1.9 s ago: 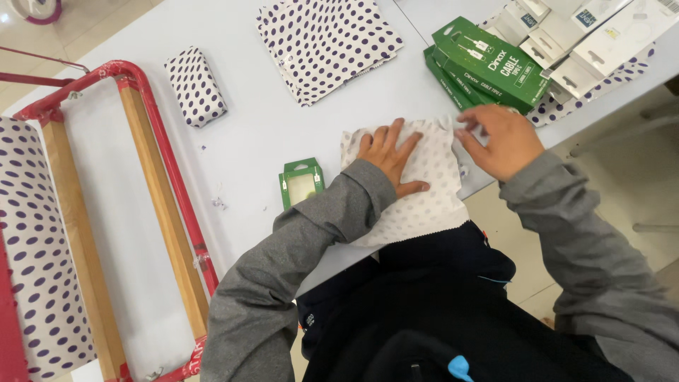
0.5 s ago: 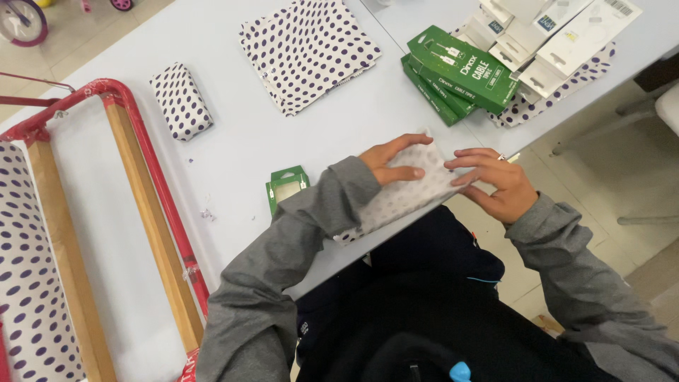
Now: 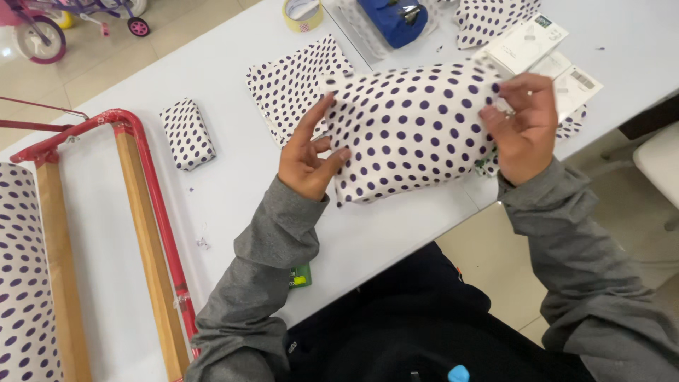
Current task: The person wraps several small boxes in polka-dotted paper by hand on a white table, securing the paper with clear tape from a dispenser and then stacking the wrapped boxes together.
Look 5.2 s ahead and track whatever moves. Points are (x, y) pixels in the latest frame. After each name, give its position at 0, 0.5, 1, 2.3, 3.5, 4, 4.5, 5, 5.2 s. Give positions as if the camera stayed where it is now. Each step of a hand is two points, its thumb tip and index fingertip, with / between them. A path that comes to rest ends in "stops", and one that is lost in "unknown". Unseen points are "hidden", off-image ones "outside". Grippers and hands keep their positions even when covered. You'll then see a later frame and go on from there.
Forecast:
polka-dot paper sheet: (412, 129) (290, 71) (306, 87) (305, 83) (311, 89) stops
green cable box with window: (300, 276) (300, 276) (300, 276) (300, 276) (253, 226) (239, 192) (448, 114) (455, 120) (455, 120)
box wrapped in polka-dot paper: (188, 134) (188, 134) (188, 134) (188, 134) (124, 107) (40, 140) (76, 125) (196, 128) (166, 112)
left hand: (345, 147)/(328, 99) (254, 101)/(228, 56) (288, 111)/(267, 79) (328, 132)/(310, 91) (119, 154)/(140, 117) (41, 204)/(76, 154) (82, 200)/(133, 128) (203, 181)/(194, 120) (176, 163)/(159, 127)
right hand: (485, 103)/(506, 92) (331, 75)/(333, 29) (345, 89)/(332, 56) (321, 102)/(346, 69) (261, 269)/(228, 254) (252, 233)/(250, 225) (454, 148)/(443, 150) (223, 164)/(212, 84) (194, 132)/(181, 72)

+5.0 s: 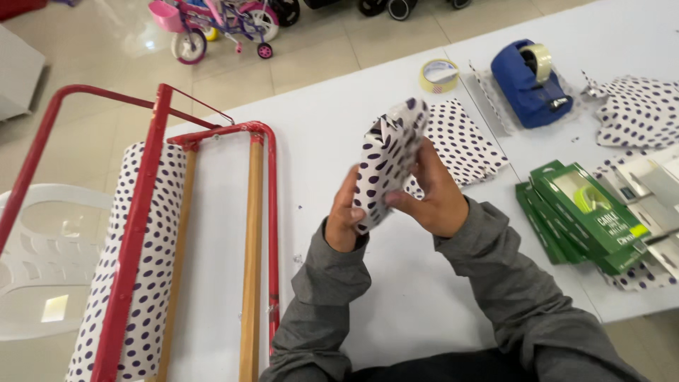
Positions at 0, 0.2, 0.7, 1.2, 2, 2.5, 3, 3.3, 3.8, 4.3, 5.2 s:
box wrapped in polka-dot paper: (387, 164) (363, 145) (349, 155) (346, 162) (393, 133) (367, 149) (382, 121) (389, 119) (371, 137) (390, 119) (390, 121)
left hand: (368, 209)/(374, 154) (337, 184)/(334, 150) (322, 165)/(306, 155) (318, 179)/(321, 190) (361, 191)/(336, 157) (321, 171)/(316, 146) (358, 190)/(356, 181) (354, 191)/(353, 193) (357, 201)/(359, 205) (362, 215)/(352, 220) (364, 190)/(370, 192)
right hand: (385, 197)/(400, 129) (370, 164)/(381, 113) (358, 177)/(364, 141) (350, 168)/(355, 148) (415, 169)/(446, 110) (370, 181)/(372, 166) (380, 163)/(390, 174) (375, 178)/(387, 188) (368, 163)/(387, 174) (389, 161)/(405, 170) (397, 156)/(409, 155)

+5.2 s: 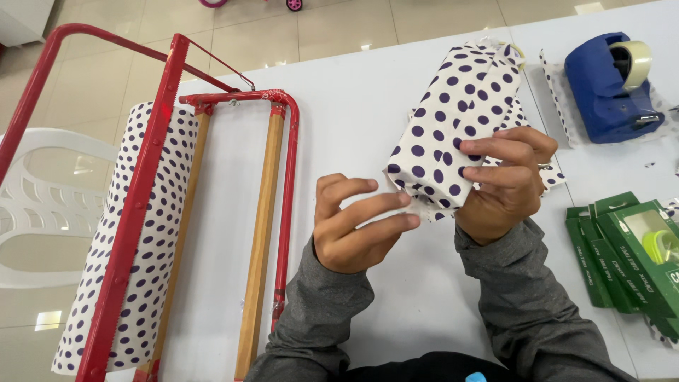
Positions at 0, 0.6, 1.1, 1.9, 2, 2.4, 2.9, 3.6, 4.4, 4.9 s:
box wrapped in polka-dot paper: (454, 127) (456, 127) (460, 127) (458, 125) (458, 126) (463, 120) (459, 118) (473, 106) (445, 115) (449, 117)
left hand: (406, 211)/(415, 216) (417, 205)/(418, 207) (408, 196)/(404, 202) (407, 200)/(408, 210) (408, 200)/(408, 208) (420, 204)/(410, 205) (419, 261)/(376, 208) (398, 170)/(382, 145) (392, 181)/(360, 160) (384, 190)/(379, 184)
right hand: (455, 175)/(469, 174) (444, 170)/(468, 177) (453, 164)/(469, 178) (454, 165)/(468, 178) (448, 169)/(468, 179) (446, 178)/(463, 182) (432, 168)/(453, 182) (450, 150)/(479, 111) (466, 140)/(461, 101) (471, 142)/(464, 103)

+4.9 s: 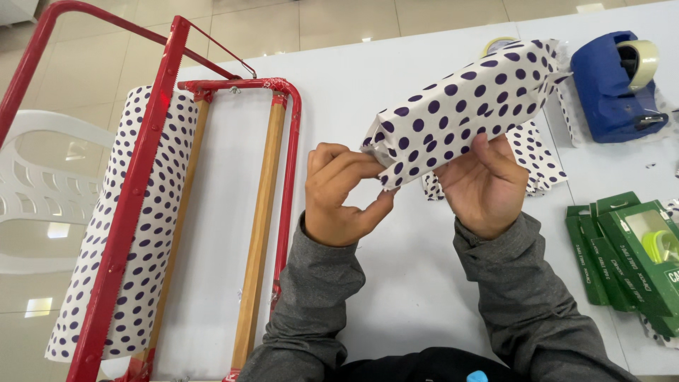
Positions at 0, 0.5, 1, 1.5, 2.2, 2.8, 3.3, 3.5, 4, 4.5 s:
box wrapped in polka-dot paper: (460, 110) (478, 124) (473, 121) (453, 128) (420, 163) (420, 157) (429, 152) (429, 152) (414, 162) (408, 169)
left hand: (392, 183)/(387, 177) (356, 171)/(347, 177) (387, 168)/(366, 160) (395, 151)/(387, 138) (380, 161)/(377, 163) (377, 157)/(374, 159) (371, 159)/(368, 160) (374, 163)/(371, 149) (378, 159)/(377, 161) (374, 155)/(375, 160)
right hand: (481, 137)/(476, 96) (477, 154)/(489, 103) (451, 157)/(473, 110) (431, 165)/(454, 130) (423, 163)/(401, 159) (415, 172)/(425, 165) (405, 172)/(416, 154) (413, 170)/(422, 152) (400, 177)/(412, 168) (395, 179)/(426, 173)

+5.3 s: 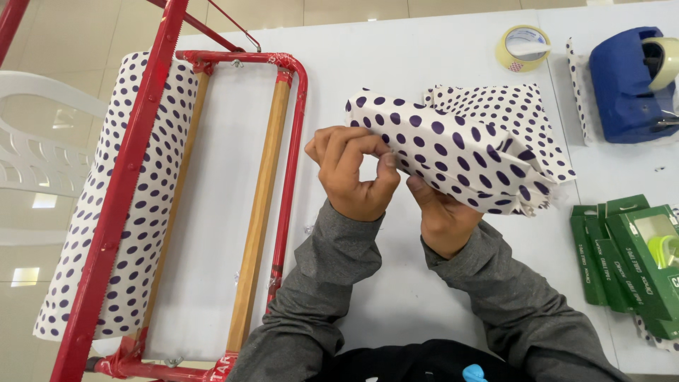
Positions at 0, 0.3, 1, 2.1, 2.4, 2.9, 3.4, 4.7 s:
box wrapped in polka-dot paper: (448, 153) (447, 150) (452, 138) (438, 138) (434, 144) (431, 142) (429, 144) (424, 123)
left hand: (388, 153)/(388, 155) (388, 146)/(384, 142) (398, 157)/(391, 158) (403, 155)/(361, 152) (387, 148)/(357, 143) (388, 152)/(370, 153) (382, 157)/(383, 175) (389, 151)/(387, 139)
right hand: (412, 169)/(435, 161) (410, 173)/(426, 159) (420, 165)/(441, 139) (409, 161)/(421, 138) (405, 166)/(409, 151) (405, 166)/(409, 149) (400, 168)/(408, 149) (404, 167)/(434, 131)

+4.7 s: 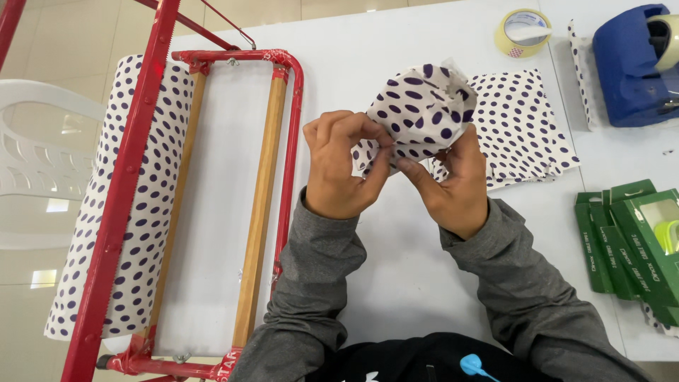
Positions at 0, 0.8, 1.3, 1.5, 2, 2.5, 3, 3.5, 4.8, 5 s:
box wrapped in polka-dot paper: (418, 115) (427, 113) (418, 113) (413, 117) (411, 117) (428, 107) (428, 111) (489, 147) (431, 290) (424, 292)
left hand: (384, 144)/(380, 133) (372, 137)/(390, 135) (377, 142)/(383, 152) (371, 150)/(377, 160) (383, 163)/(379, 162) (381, 154)/(368, 133) (375, 143)/(351, 146) (373, 171)/(394, 148) (412, 297)/(418, 268) (400, 282)/(403, 228)
right hand: (400, 160)/(428, 123) (420, 151)/(444, 127) (414, 155)/(438, 133) (409, 156)/(435, 136) (405, 158)/(433, 143) (412, 144)/(441, 112) (421, 141)/(449, 110) (492, 171)/(512, 136) (475, 268)/(441, 244) (505, 294)/(445, 273)

